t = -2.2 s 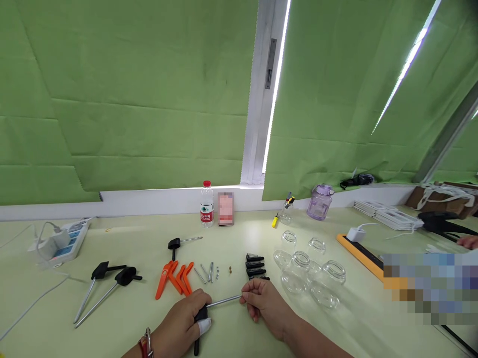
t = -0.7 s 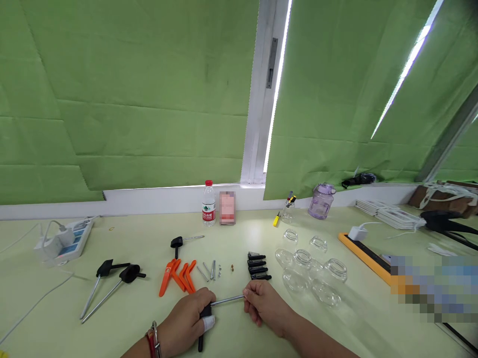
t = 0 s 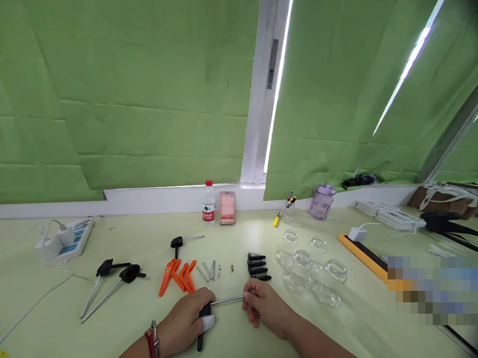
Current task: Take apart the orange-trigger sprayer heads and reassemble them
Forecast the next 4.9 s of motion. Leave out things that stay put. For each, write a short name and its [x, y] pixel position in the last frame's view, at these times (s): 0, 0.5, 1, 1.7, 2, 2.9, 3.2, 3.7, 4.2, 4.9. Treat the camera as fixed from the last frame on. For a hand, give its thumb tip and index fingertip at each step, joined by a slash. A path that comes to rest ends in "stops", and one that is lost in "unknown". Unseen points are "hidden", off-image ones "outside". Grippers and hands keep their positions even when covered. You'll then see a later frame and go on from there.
black sprayer head with metal tube: [208, 308] [208, 308] [208, 308] [209, 307] [209, 305] [212, 296] stops
left hand: [209, 319]/[215, 311] [209, 319]/[215, 312] [209, 318]/[215, 310] [209, 319]/[215, 311] [211, 319]/[215, 302] [213, 305]/[218, 295] [213, 305]/[218, 296] [214, 303]/[219, 297] [214, 304]/[219, 298] [215, 308]/[219, 301]
right hand: [242, 291]/[247, 297] [241, 286]/[245, 304] [242, 289]/[246, 301] [242, 291]/[246, 300] [243, 287]/[246, 302] [246, 282]/[247, 286] [247, 279]/[247, 293] [246, 281]/[247, 294] [245, 283]/[247, 293] [244, 285]/[246, 295]

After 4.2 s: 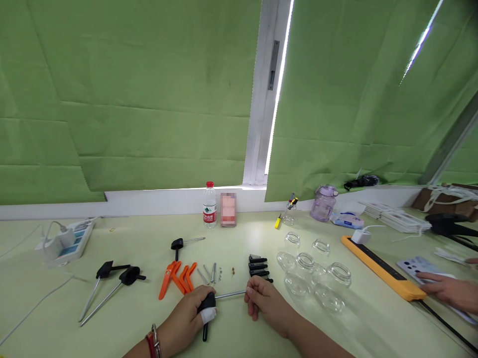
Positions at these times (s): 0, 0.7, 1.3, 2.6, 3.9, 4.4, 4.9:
black sprayer head with metal tube: [212, 300] [213, 303] [194, 242] [174, 241] stops
black sprayer head with metal tube: [126, 278] [126, 278] [126, 278] [149, 254] [207, 305] [209, 299] [209, 301]
small brass nozzle: [233, 272] [233, 272] [233, 272] hidden [245, 293] hidden hidden
left hand: [215, 308]/[219, 302] [216, 312]/[219, 306] [199, 240]/[197, 233] [155, 254]/[159, 247] [210, 318]/[215, 300] [213, 311]/[217, 291] [213, 313]/[217, 293]
right hand: [247, 286]/[248, 297] [245, 289]/[248, 299] [248, 283]/[248, 297] [234, 272]/[233, 273] [245, 282]/[247, 291] stops

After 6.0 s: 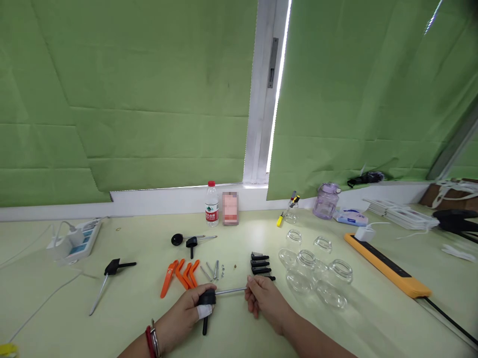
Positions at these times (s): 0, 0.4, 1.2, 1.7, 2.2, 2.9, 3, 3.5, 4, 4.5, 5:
black sprayer head with metal tube: [211, 296] [211, 297] [211, 296] [210, 296] [210, 296] [210, 297] [210, 296] [211, 297] [209, 237] stops
black sprayer head with metal tube: [111, 271] [111, 271] [111, 271] [111, 271] [111, 271] [111, 271] [111, 271] [111, 271] [111, 271] [111, 271] [126, 267]
left hand: [214, 308]/[219, 289] [214, 307]/[218, 289] [214, 307]/[218, 289] [216, 307]/[221, 289] [214, 307]/[219, 289] [214, 308]/[219, 289] [214, 308]/[218, 290] [211, 307]/[218, 286] [208, 238]/[213, 236] [202, 240]/[202, 234] unknown
right hand: [247, 274]/[248, 292] [246, 278]/[248, 296] [246, 280]/[248, 291] [246, 278]/[248, 294] [246, 278]/[248, 295] [244, 285]/[247, 289] [244, 284]/[247, 292] [244, 281]/[246, 295] [247, 277]/[245, 291] [246, 280]/[245, 293] [242, 287]/[240, 289]

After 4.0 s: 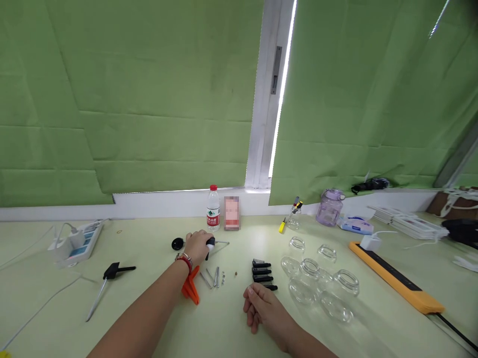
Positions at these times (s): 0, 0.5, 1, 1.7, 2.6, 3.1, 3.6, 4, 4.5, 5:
black sprayer head with metal tube: [110, 274] [110, 274] [125, 272] [154, 266] [206, 307] stops
small brass nozzle: [236, 273] [236, 273] [236, 273] hidden hidden hidden [244, 297] hidden hidden hidden
left hand: [209, 243]/[214, 241] [202, 245]/[203, 239] unknown
right hand: [248, 286]/[246, 300] [248, 288]/[246, 302] [243, 296]/[241, 298] [248, 282]/[240, 282] [246, 298]/[240, 302] [246, 300]/[240, 304] [247, 297]/[245, 296] [246, 295]/[246, 298] [245, 294]/[246, 301] [242, 290]/[247, 305]

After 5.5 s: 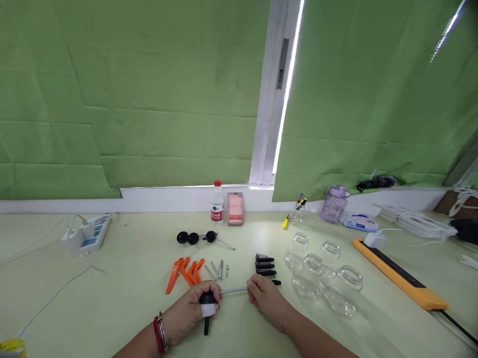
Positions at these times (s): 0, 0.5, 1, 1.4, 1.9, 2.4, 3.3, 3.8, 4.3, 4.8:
left hand: [219, 310]/[218, 301] [219, 308]/[218, 300] [220, 307]/[219, 300] [218, 305]/[218, 297] [219, 305]/[218, 298] [220, 305]/[219, 297] [219, 303]/[220, 296] [219, 303]/[219, 295] [219, 303]/[221, 294] [218, 303]/[219, 289]
right hand: [247, 280]/[251, 297] [246, 278]/[251, 294] [246, 278]/[251, 295] [247, 282]/[249, 287] [246, 283]/[249, 288] [247, 280]/[251, 295] [246, 284]/[249, 289] stops

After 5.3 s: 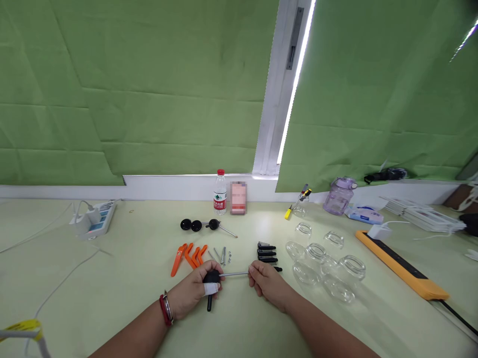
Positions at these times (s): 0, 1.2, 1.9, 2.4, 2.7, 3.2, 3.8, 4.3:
black sprayer head with metal tube: [214, 277] [215, 277] [215, 277] [170, 242] [152, 247] [162, 243] [174, 235] [169, 240]
black plastic sprayer handle: [277, 268] [277, 268] [277, 268] [266, 268] [267, 267] [265, 271] [256, 273] [236, 284]
left hand: [220, 287]/[222, 276] [220, 288]/[221, 277] [221, 288]/[222, 277] [178, 244]/[175, 236] [156, 247]/[153, 243] [168, 242]/[164, 238] [185, 234]/[178, 224] [243, 286]/[245, 284]
right hand: [249, 266]/[252, 281] [249, 272]/[251, 279] [249, 272]/[251, 281] [267, 257]/[265, 261] [276, 270]/[271, 270] [271, 275]/[268, 273] [259, 277]/[258, 277] [242, 289]/[239, 287]

